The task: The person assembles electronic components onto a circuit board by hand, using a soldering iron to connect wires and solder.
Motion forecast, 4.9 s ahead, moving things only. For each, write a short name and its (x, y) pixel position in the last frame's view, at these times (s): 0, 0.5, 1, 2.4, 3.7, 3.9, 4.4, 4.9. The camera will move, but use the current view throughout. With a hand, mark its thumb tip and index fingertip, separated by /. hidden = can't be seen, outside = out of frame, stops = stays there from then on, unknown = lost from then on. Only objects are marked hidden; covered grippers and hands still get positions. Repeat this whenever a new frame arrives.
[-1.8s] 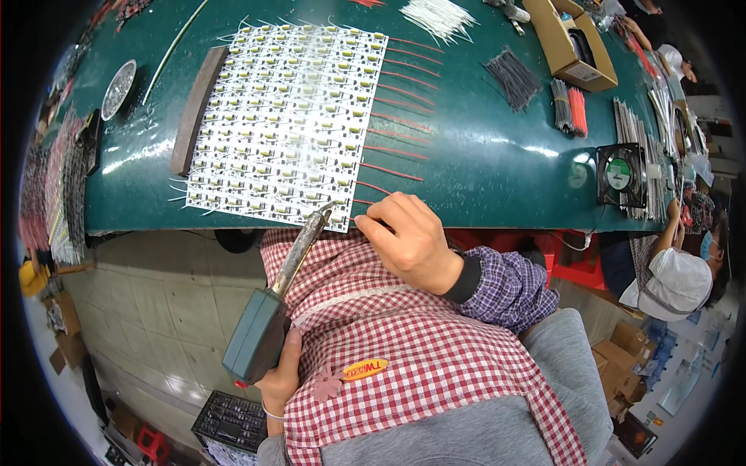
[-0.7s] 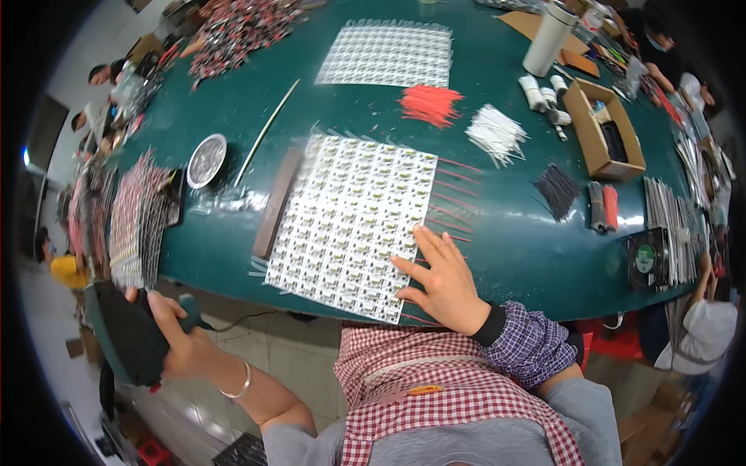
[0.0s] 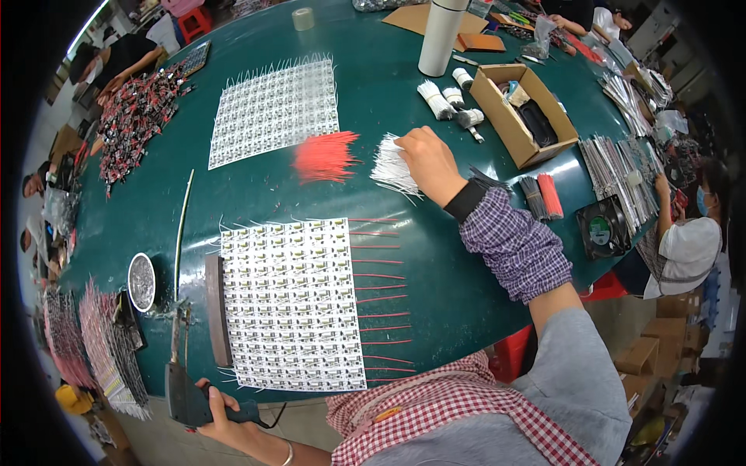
green soldering gun: (183, 384) (201, 361) (212, 350) (228, 329) (305, 298) (307, 297) (309, 298) (290, 304)
small bunch of white wires: hidden hidden (400, 151) (354, 213) (354, 229) stops
left hand: (209, 387)/(199, 381) (234, 370)/(218, 361) (247, 364)/(224, 352) (262, 352)/(236, 329) (330, 322)/(305, 313) (330, 319)/(298, 312) (331, 322)/(306, 314) (322, 324)/(299, 310)
right hand: (402, 155)/(398, 146) (409, 157)/(403, 154) (407, 154)/(404, 151) (376, 212)/(366, 210) (372, 239)/(359, 226) stops

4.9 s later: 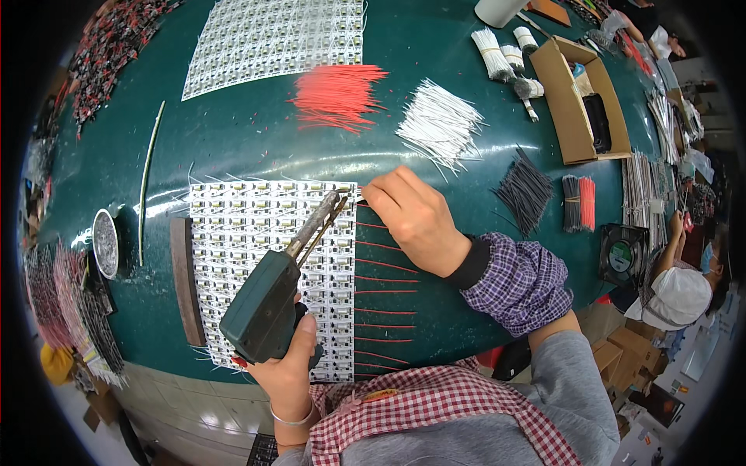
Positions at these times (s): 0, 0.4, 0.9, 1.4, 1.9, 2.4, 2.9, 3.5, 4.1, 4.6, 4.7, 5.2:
green soldering gun: (272, 288) (286, 299) (299, 295) (287, 307) (292, 318) (302, 315) (288, 328) (299, 332) (298, 337) (298, 343) (299, 346) (306, 347)
small bunch of white wires: (360, 190) (360, 208) (358, 208) (358, 208) (357, 227) (357, 225) (357, 230) (356, 245) (356, 243) (358, 256) stops
left hand: (310, 318)/(282, 295) (315, 326)/(291, 311) (325, 327)/(292, 311) (315, 329)/(294, 319) (319, 340)/(297, 330) (324, 341)/(300, 331) (316, 346)/(295, 335) (324, 357)/(297, 344) (322, 356)/(307, 348) (322, 362)/(307, 355) (322, 363)/(308, 357) (324, 366)/(312, 360)
right hand: (382, 208)/(371, 190) (383, 228)/(370, 207) (381, 228)/(367, 207) (381, 228)/(370, 210) (381, 246)/(369, 224) (380, 244)/(369, 225) (381, 243)/(369, 225) (381, 262)/(367, 244) (380, 260)/(368, 243) (381, 269)/(369, 252) (380, 274)/(366, 257) (379, 276)/(367, 261)

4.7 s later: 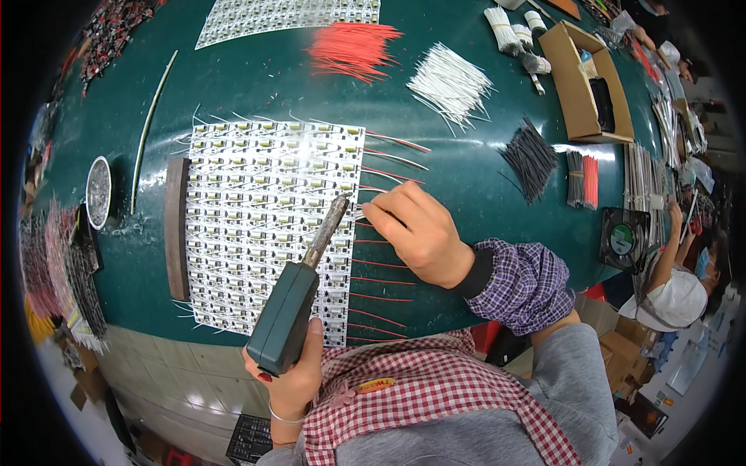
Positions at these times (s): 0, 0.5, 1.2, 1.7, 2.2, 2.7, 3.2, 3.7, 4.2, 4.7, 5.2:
green soldering gun: (290, 299) (298, 302) (289, 314) (297, 318) (303, 319) (293, 327) (290, 325) (240, 328) (291, 336) (304, 333) (293, 343)
small bunch of white wires: (360, 209) (360, 210) (359, 214) (358, 225) (357, 228) (357, 228) (356, 226) (357, 229) (354, 245) stops
left hand: (314, 320)/(299, 313) (316, 324)/(303, 317) (314, 336)/(288, 319) (318, 340)/(300, 327) (319, 341)/(307, 334) (316, 345)/(297, 332) (314, 346)/(295, 334) (268, 366)/(263, 325) (315, 360)/(291, 336) (329, 354)/(320, 350) (320, 360)/(300, 341)
right hand: (383, 226)/(371, 204) (382, 229)/(371, 210) (383, 229)/(372, 210) (383, 244)/(371, 226) (380, 244)/(369, 227) (380, 243)/(368, 227) (379, 244)/(369, 227) (379, 243)/(369, 227) (380, 262)/(366, 244) stops

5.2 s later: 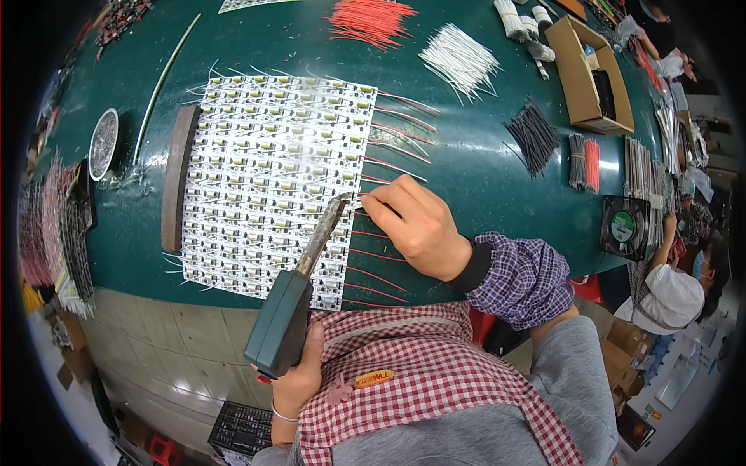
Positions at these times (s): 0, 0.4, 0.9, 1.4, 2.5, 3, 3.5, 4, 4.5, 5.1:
green soldering gun: (284, 306) (294, 303) (293, 301) (286, 312) (290, 316) (288, 321) (293, 319) (303, 309) (288, 321) (287, 331)
small bunch of white wires: (359, 200) (360, 200) (360, 199) (359, 209) (357, 218) (357, 219) (357, 218) (356, 217) (356, 216) (354, 235)
left hand: (312, 326)/(292, 305) (319, 327)/(303, 308) (318, 324)/(307, 310) (317, 331)/(310, 322) (320, 338)/(310, 330) (318, 340)/(310, 332) (322, 341)/(314, 337) (324, 329)/(313, 321) (321, 339)/(310, 330) (315, 346)/(299, 336)

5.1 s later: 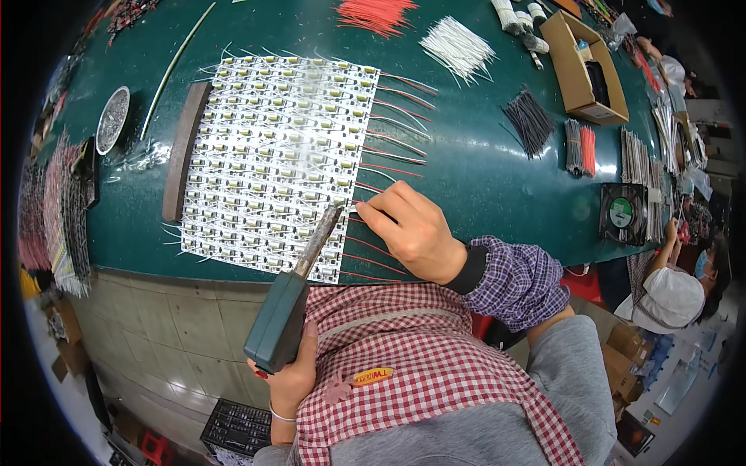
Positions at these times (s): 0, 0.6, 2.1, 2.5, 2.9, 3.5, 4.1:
green soldering gun: (282, 306) (293, 299) (292, 313) (282, 323) (287, 328) (292, 326) (285, 336)
small bunch of white wires: (354, 207) (353, 207) (352, 222) (351, 223) (350, 241) stops
left hand: (311, 324)/(295, 313) (317, 322)/(299, 307) (313, 334)/(298, 316) (309, 339)/(290, 325) (311, 344)/(294, 333) (314, 346)/(302, 338) (310, 351)/(295, 342)
right hand: (378, 225)/(367, 207) (376, 224)/(363, 206) (373, 239)/(362, 224) (372, 238)/(363, 224) (372, 255)/(361, 241) stops

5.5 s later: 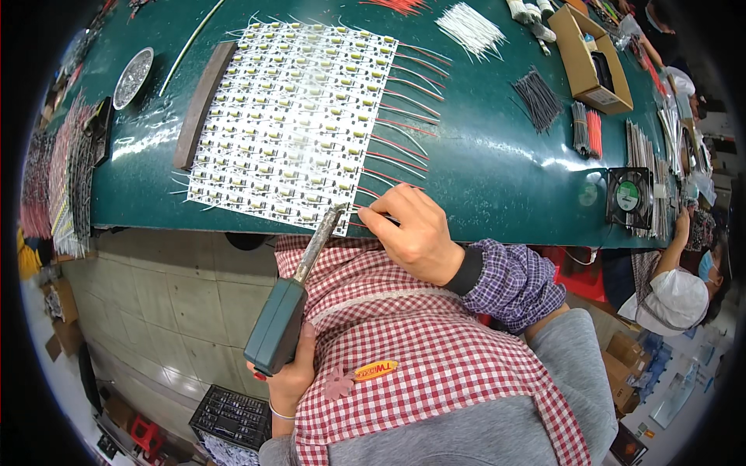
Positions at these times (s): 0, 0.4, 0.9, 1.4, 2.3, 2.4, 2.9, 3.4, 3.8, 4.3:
green soldering gun: (281, 310) (288, 306) (282, 306) (278, 315) (289, 318) (288, 318) (165, 342) hidden (74, 164) (123, 158)
small bunch of white wires: (357, 210) (354, 210) (355, 208) (355, 211) (352, 227) (352, 226) (353, 223) (385, 199) (447, 85) (453, 25)
left hand: (307, 327)/(290, 316) (309, 324)/(295, 316) (310, 327)/(290, 312) (305, 327)/(293, 317) (311, 336)/(293, 322) (310, 337)/(293, 325) (194, 339)/(162, 324) unknown
right hand: (380, 225)/(367, 213) (377, 226)/(364, 211) (376, 224)/(361, 210) (376, 226)/(364, 213) (374, 242)/(362, 227) (373, 241)/(361, 227) (374, 237)/(362, 225) (401, 208)/(398, 198) (463, 97)/(466, 89) (461, 37)/(462, 29)

